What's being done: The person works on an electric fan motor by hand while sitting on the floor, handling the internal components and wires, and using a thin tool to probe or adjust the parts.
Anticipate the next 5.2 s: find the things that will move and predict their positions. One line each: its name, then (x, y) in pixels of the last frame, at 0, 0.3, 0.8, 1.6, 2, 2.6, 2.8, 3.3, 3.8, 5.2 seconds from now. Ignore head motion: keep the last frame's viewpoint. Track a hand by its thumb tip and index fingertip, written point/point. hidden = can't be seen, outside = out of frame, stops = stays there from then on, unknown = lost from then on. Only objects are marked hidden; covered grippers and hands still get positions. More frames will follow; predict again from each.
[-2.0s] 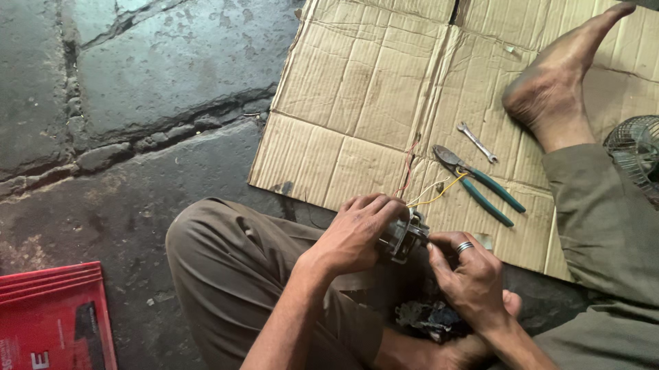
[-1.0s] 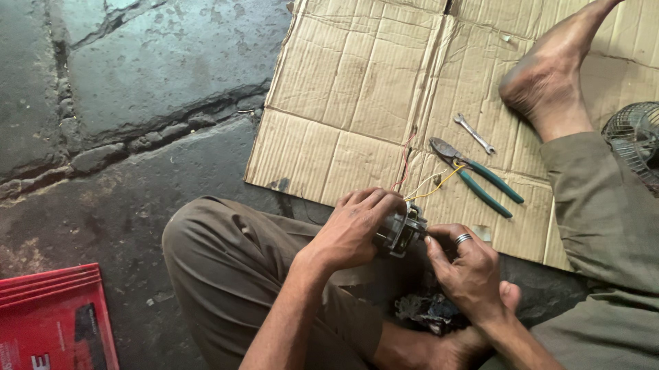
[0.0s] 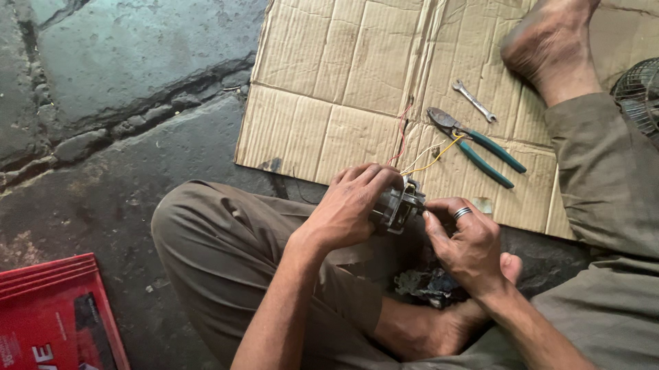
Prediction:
right hand: (426, 217)/(431, 205) (426, 219)/(430, 206) (427, 220)/(429, 207) (431, 223)/(434, 210) (431, 224)/(433, 212) (428, 226)/(431, 215) (431, 225)/(433, 213) (429, 233)/(432, 219) (432, 220)/(434, 209) (428, 224)/(430, 213)

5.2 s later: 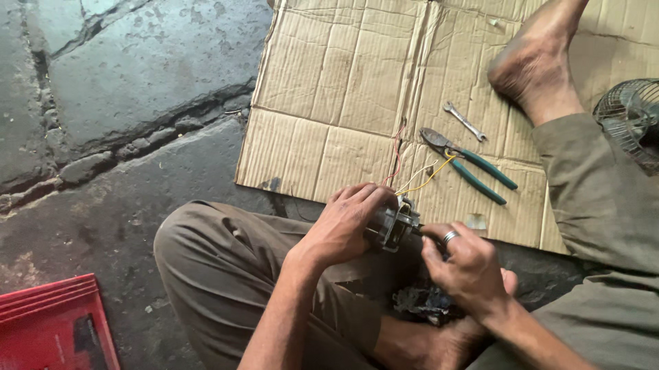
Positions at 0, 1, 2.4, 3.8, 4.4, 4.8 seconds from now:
left hand: (365, 235)/(394, 201) (371, 239)/(393, 201) (364, 239)/(393, 209) (386, 202)/(384, 191) stops
right hand: (425, 240)/(426, 229) (427, 241)/(427, 228) (429, 242)/(430, 230) (417, 243)/(412, 238) (420, 249)/(419, 232) (420, 249)/(415, 241)

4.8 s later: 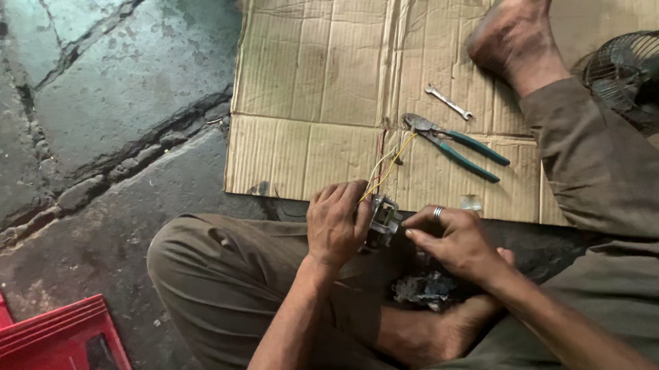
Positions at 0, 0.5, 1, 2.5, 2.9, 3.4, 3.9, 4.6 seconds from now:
metal fan motor with wires: (379, 222) (379, 223) (379, 222) (378, 222) (378, 222) (378, 221) (378, 223) (365, 212)
thin dark metal blade tool: (405, 228) (404, 224) (406, 223) (407, 224) (406, 225) (406, 224) (405, 226) (435, 202)
left hand: (367, 197)/(365, 185) (367, 197)/(363, 186) (367, 198)/(364, 186) (366, 198)/(363, 186) (367, 199)/(363, 185) (366, 198)/(363, 183) (366, 197)/(363, 184) (368, 194)/(317, 172)
right hand: (414, 238)/(409, 230) (410, 238)/(408, 222) (412, 240)/(410, 220) (414, 240)/(412, 222) (412, 240)/(410, 223) (414, 239)/(411, 220) (411, 234)/(408, 221) (443, 211)/(440, 204)

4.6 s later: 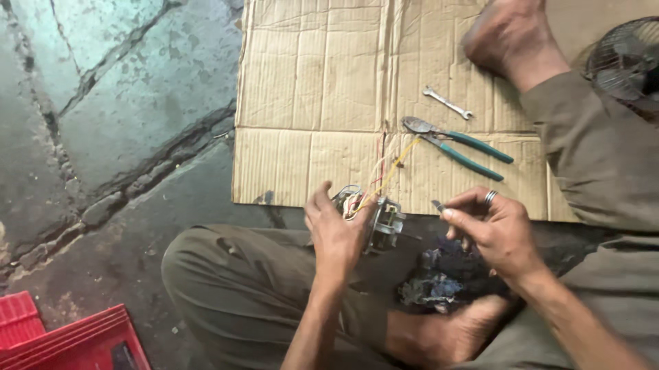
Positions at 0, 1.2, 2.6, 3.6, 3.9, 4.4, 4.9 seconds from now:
metal fan motor with wires: (371, 219) (408, 195) (414, 160) (354, 195) (354, 189) (361, 182) (362, 187)
thin dark metal blade tool: (441, 208) (500, 182) (494, 178) (415, 222) (412, 219) (434, 203) (418, 214)
left hand: (373, 201)/(324, 181) (406, 188)/(373, 160) (429, 181)/(408, 130) (336, 211)/(328, 162) (339, 177)/(321, 159) (353, 194)/(340, 163) (334, 172)/(337, 153)
right hand: (449, 216)/(446, 209) (505, 190)/(506, 184) (496, 186)/(498, 180) (421, 230)/(420, 222) (419, 226)/(418, 218) (443, 214)/(442, 206) (426, 223)/(425, 215)

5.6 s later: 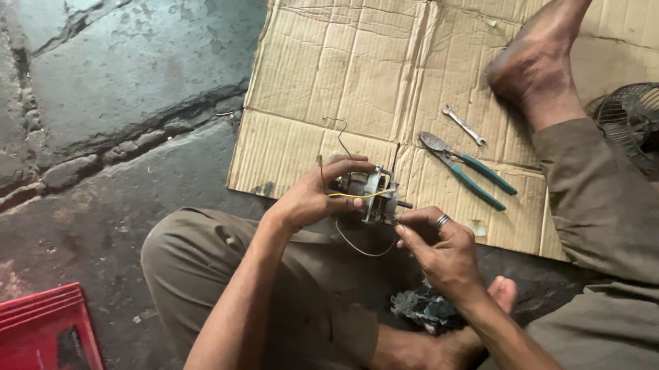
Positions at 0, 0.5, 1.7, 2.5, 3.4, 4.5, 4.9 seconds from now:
metal fan motor with wires: (369, 195) (355, 196) (376, 189) (386, 186) (393, 198) stops
thin dark metal blade tool: (396, 223) (414, 210) (453, 223) (422, 226) (427, 222) (425, 229) (418, 232)
left hand: (364, 209)/(373, 168) (311, 152)/(323, 145) (387, 205)/(354, 152) (388, 215)/(376, 154) (387, 234)/(400, 159) (386, 240)/(400, 165) (389, 239)/(403, 165)
right hand: (401, 230)/(401, 222) (420, 221)/(420, 213) (458, 234)/(459, 227) (424, 233)/(428, 222) (431, 231)/(434, 212) (430, 243)/(430, 225) (425, 246)/(421, 229)

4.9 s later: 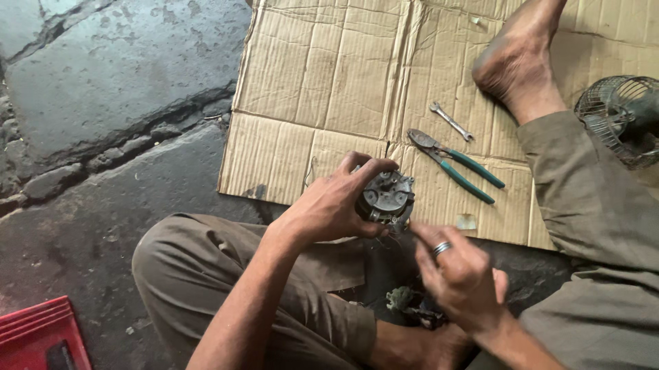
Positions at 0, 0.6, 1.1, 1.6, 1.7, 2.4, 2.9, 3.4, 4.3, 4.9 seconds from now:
metal fan motor with wires: (386, 198) (386, 201) (390, 204) (391, 206) (391, 208) stops
thin dark metal blade tool: (410, 228) (408, 232) (418, 224) (411, 209) (410, 212) (412, 221) (413, 224) (414, 226) (418, 230) (416, 232)
left hand: (381, 236)/(394, 162) (381, 239)/(398, 167) (384, 243)/(399, 169) (386, 245)/(405, 177) (387, 246)/(405, 178) (386, 248)/(406, 181) stops
right hand: (417, 242)/(413, 226) (418, 249)/(417, 232) (425, 239)/(426, 219) (422, 232)/(419, 210) (420, 235)/(417, 211) (419, 240)/(419, 221) (420, 244)/(420, 223) stops

